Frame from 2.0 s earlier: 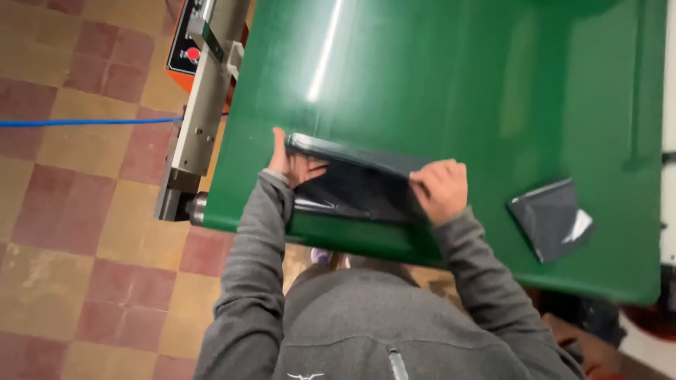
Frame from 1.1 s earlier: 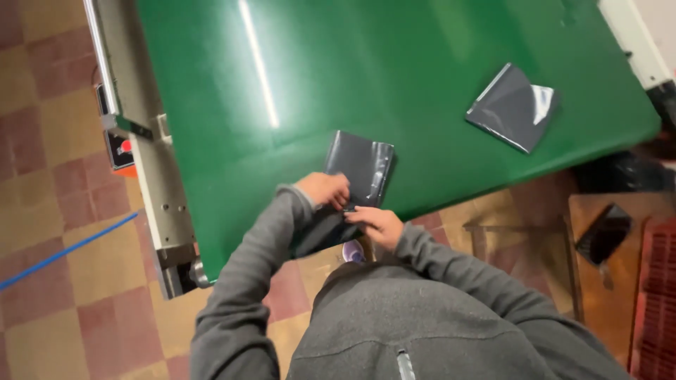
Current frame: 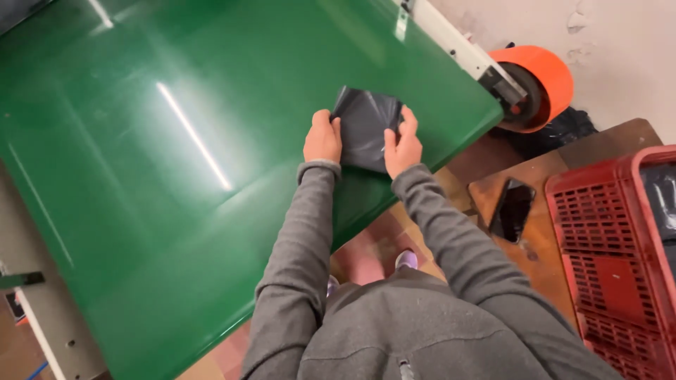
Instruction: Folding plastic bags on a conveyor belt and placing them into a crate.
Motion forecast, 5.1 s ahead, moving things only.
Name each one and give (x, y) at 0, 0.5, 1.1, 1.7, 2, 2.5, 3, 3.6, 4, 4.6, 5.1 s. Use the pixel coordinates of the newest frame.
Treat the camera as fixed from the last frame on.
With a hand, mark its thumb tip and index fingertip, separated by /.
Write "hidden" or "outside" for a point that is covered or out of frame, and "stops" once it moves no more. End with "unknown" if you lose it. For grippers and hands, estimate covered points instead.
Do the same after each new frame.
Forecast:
dark gray plastic bag: (367, 129) (361, 140) (562, 192) (630, 205) (657, 198) hidden hidden hidden hidden hidden hidden
dark gray plastic bag: (359, 139) (359, 138) (573, 194) hidden hidden hidden hidden hidden hidden hidden hidden
dark gray plastic bag: hidden hidden hidden hidden hidden (125, 54) (125, 54) (137, 283) (113, 282) (175, 183) (165, 186)
left hand: (337, 118)/(328, 114) (348, 131)/(328, 120) (581, 191)/(616, 171) (508, 191)/(519, 173) (473, 195)/(476, 177) (417, 216)/(414, 202) (296, 276)/(261, 250) (210, 336)/(195, 320) (200, 324)/(197, 320) (132, 163)/(116, 154) (104, 170)/(101, 166)
right hand: (389, 130)/(406, 108) (378, 142)/(400, 106) (569, 199)/(580, 178) (655, 226)/(658, 232) outside (613, 187)/(613, 167) (497, 152)/(491, 146) (279, 280)/(253, 267) (248, 278)/(227, 262) (233, 145)/(233, 165) (248, 177)/(251, 173)

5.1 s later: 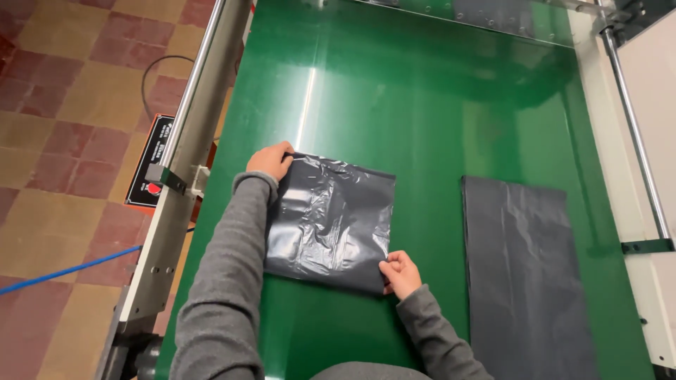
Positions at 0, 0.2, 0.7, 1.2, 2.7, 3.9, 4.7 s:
dark gray plastic bag: (331, 222) (329, 222) (327, 219) (315, 255) (368, 295) (360, 287) (360, 287)
dark gray plastic bag: (525, 280) (525, 280) (525, 280) (525, 280) (525, 280) (556, 313) (531, 283)
left hand: (290, 159)/(289, 153) (290, 156)/(289, 150) (332, 201)/(326, 193) (240, 196)/(272, 204) (353, 284)/(341, 267) (501, 255)/(496, 250) (494, 253)/(484, 245)
right hand: (382, 261)/(385, 258) (388, 216)/(399, 205) (373, 186)/(379, 176) (359, 290)/(354, 286) (398, 349)/(382, 347) (585, 292)/(594, 276) (531, 242)/(538, 233)

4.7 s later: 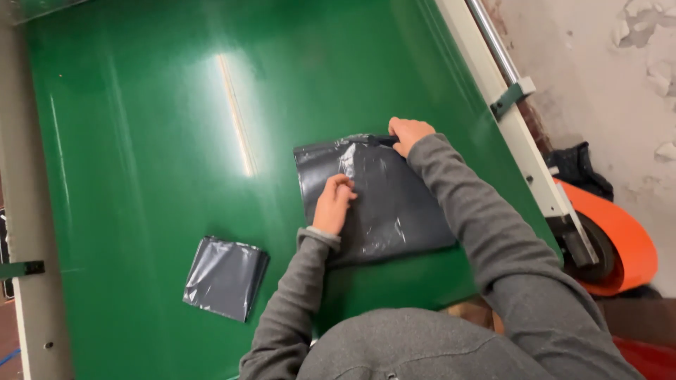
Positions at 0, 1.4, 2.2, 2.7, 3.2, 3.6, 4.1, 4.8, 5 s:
dark gray plastic bag: (225, 278) (225, 278) (225, 278) (238, 276) (281, 324) outside hidden hidden hidden
dark gray plastic bag: (378, 198) (404, 235) (343, 241) (263, 253) (279, 295) outside outside hidden hidden
left hand: (339, 184)/(340, 178) (376, 223)/(381, 248) (290, 280)/(277, 274) (225, 258)/(206, 251) (276, 316)/(276, 301) outside outside outside/(290, 373) outside/(199, 366)
right hand: (395, 148)/(397, 137) (407, 286)/(400, 280) (340, 265)/(345, 239) (253, 278)/(267, 253) (288, 333)/(303, 297) outside outside outside outside/(237, 375)

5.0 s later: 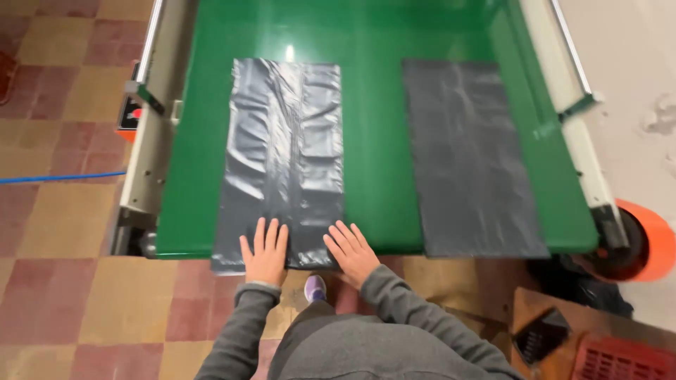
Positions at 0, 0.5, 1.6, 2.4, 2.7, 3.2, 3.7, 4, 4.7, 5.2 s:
dark gray plastic bag: (283, 164) (296, 183) (306, 173) (305, 196) (304, 197) (341, 210) (337, 198) (330, 198) stops
dark gray plastic bag: (470, 156) (470, 156) (470, 156) (470, 156) (470, 156) (470, 156) (470, 156) (470, 156) (496, 127) (455, 127)
left hand: (284, 258)/(286, 228) (241, 264)/(242, 254) (292, 153)/(297, 152) (262, 225)/(256, 206) (261, 233)/(265, 227) (311, 186)/(315, 203) (367, 230)/(367, 206) (428, 258)/(446, 242) (437, 182)/(435, 176) (398, 105)/(387, 108)
right hand: (341, 267)/(327, 237) (361, 255)/(357, 250) (340, 131)/(340, 122) (352, 215)/(347, 209) (336, 222)/(329, 205) (351, 235)/(346, 231) (414, 270)/(422, 247) (513, 264)/(519, 228) (539, 195)/(534, 180) (473, 93)/(475, 79)

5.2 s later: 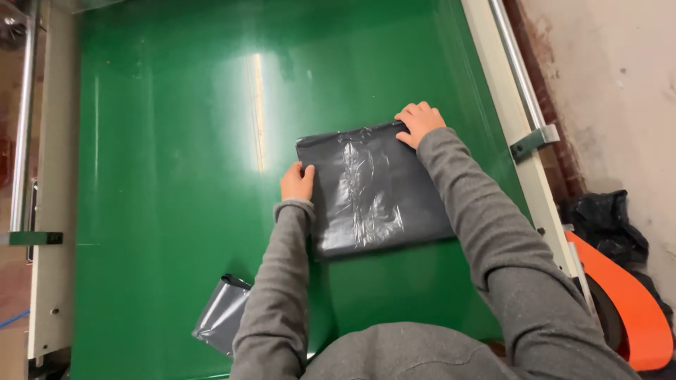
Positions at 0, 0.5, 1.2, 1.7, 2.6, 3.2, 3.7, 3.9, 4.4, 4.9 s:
dark gray plastic bag: (224, 313) (224, 313) (224, 313) (224, 313) (224, 313) (261, 304) (269, 363) outside hidden hidden
dark gray plastic bag: (375, 190) (376, 187) (378, 224) (401, 244) (312, 290) (264, 303) (271, 368) outside outside outside
left hand: (312, 166)/(304, 167) (336, 179)/(347, 180) (341, 247)/(319, 226) (383, 261)/(380, 271) (270, 310)/(258, 299) (254, 287)/(236, 273) (270, 360)/(266, 340) outside outside outside
right hand: (397, 135)/(397, 118) (402, 139)/(400, 126) (433, 243)/(426, 237) (394, 295)/(385, 283) (335, 296)/(340, 270) (269, 323)/(296, 302) outside/(293, 360) outside outside outside

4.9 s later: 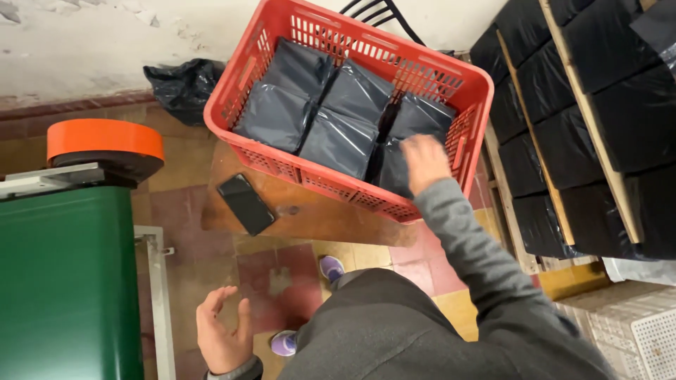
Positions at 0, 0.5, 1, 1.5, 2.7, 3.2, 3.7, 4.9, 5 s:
left hand: (246, 299)/(224, 288) (196, 371)/(168, 371) outside outside outside outside outside outside outside
right hand: (411, 174)/(405, 143) (396, 156)/(381, 135) outside outside outside outside outside outside (189, 343)/(190, 357)

